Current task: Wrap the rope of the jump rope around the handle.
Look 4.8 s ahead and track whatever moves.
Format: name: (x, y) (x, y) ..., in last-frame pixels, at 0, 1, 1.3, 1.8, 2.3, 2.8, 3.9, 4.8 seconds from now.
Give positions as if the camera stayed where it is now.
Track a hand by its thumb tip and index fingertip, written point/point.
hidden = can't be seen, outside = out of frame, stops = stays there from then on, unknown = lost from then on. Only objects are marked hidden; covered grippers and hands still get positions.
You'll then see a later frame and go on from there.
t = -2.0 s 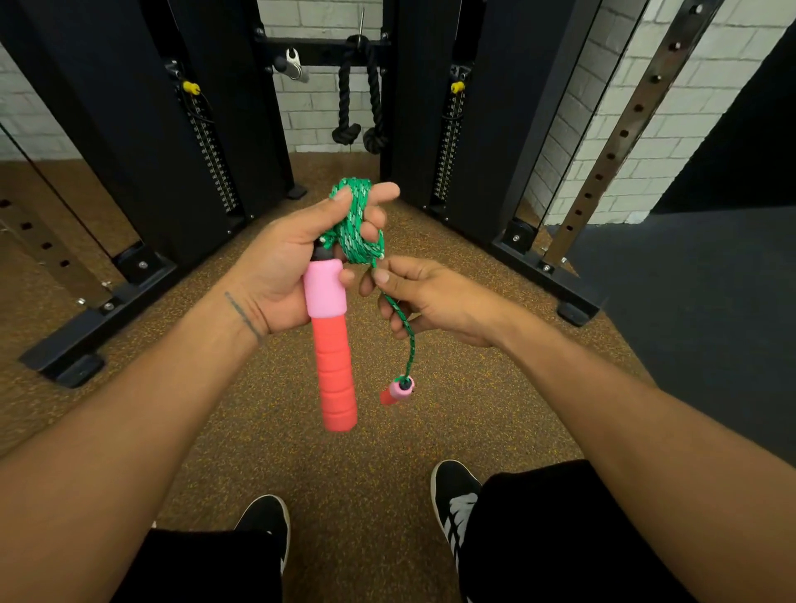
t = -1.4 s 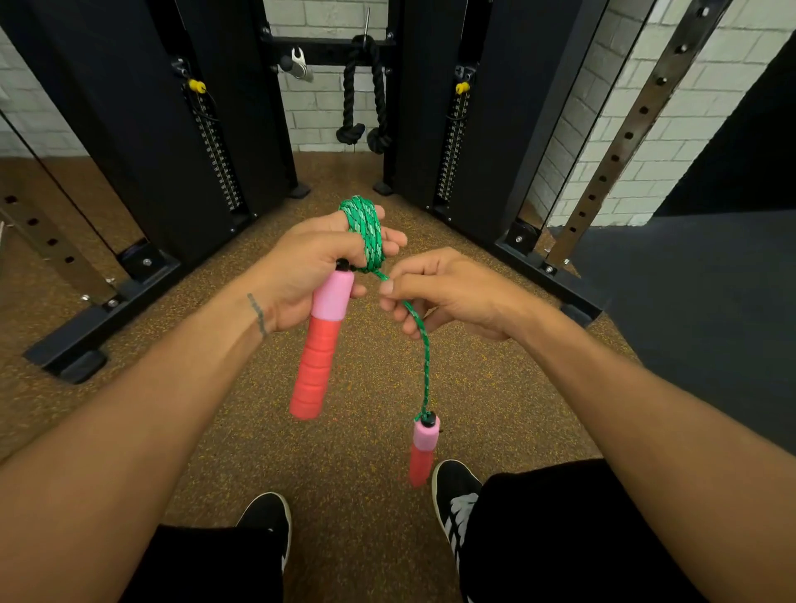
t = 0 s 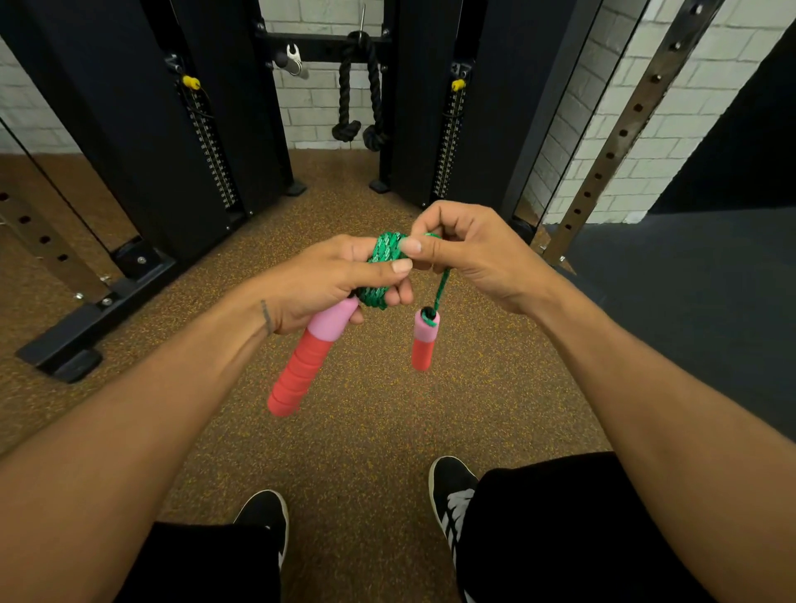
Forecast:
green jump rope with pink and red handles: (367, 296) (362, 275) (354, 274) (385, 262) (399, 280) (393, 279) (381, 271) (391, 275)
left hand: (412, 271)/(416, 278) (379, 212)/(413, 206) (367, 206)/(388, 193) (396, 281)/(396, 242) (379, 260)/(374, 254) (404, 287)/(396, 267) (398, 250)/(384, 261) (390, 174)/(373, 227)
right hand: (404, 248)/(411, 248) (398, 262)/(382, 272) (378, 280)/(359, 286) (396, 300)/(391, 303) (384, 260)/(385, 255) (388, 247)/(388, 233) (380, 228)/(382, 235) (377, 198)/(378, 236)

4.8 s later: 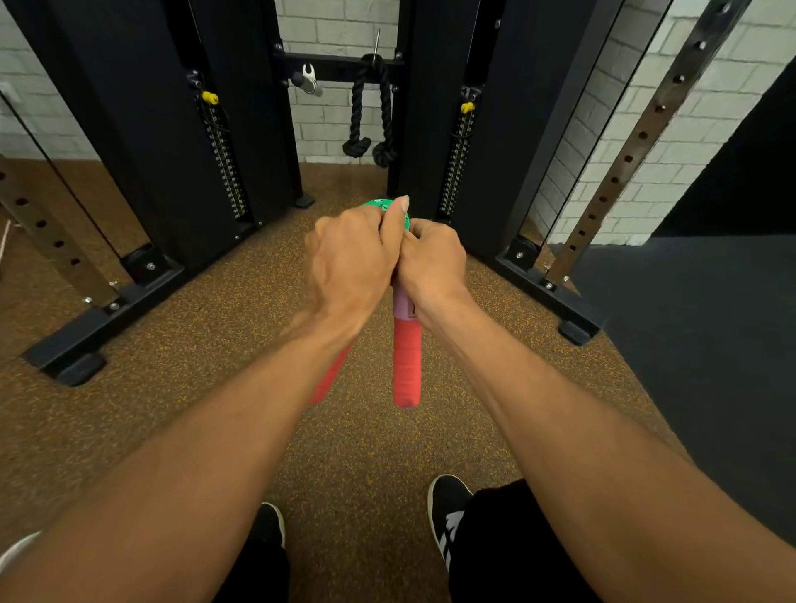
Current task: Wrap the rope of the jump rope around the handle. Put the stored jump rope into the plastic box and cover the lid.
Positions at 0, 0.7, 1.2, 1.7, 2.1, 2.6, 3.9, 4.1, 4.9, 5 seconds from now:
green jump rope with pink and red handles: (400, 292) (390, 288) (309, 324) (224, 400) (130, 513) (91, 598) outside outside stops
left hand: (404, 196)/(385, 245) (393, 262)/(377, 245) (293, 307)/(292, 295) (167, 400)/(175, 385) (57, 523)/(72, 509) outside/(52, 586) outside outside outside outside
right hand: (389, 217)/(388, 253) (380, 251)/(366, 250) (304, 298)/(288, 275) (194, 391)/(183, 373) (104, 509)/(100, 486) (69, 587)/(54, 581) (100, 592)/(116, 571) outside outside outside

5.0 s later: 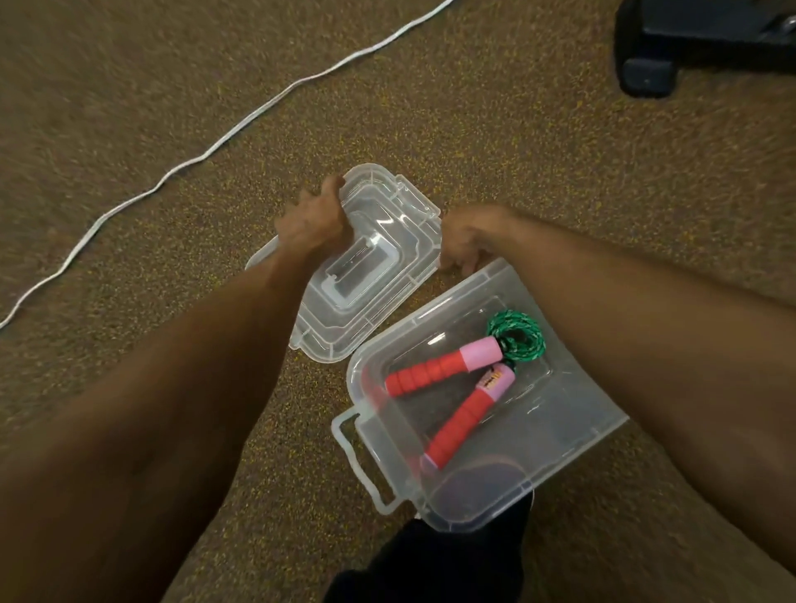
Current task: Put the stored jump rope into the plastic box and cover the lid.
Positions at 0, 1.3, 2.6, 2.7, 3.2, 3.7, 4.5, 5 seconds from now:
clear plastic box lid: (350, 264) (491, 284) (511, 384) (510, 384) (515, 389) (511, 391) (508, 399) (504, 395)
left hand: (346, 219)/(344, 185) (597, 261)/(546, 225) (580, 454)/(621, 381) (584, 456)/(628, 386) (669, 476)/(641, 353) (628, 458)/(659, 317) (653, 449)/(618, 312) (428, 448)/(353, 406)
right hand: (448, 264)/(453, 257) (560, 191)/(554, 205) (617, 311)/(596, 311) (615, 318)/(600, 308) (619, 325)/(604, 324) (619, 320)/(634, 307) (620, 364)/(645, 316) (463, 517)/(462, 409)

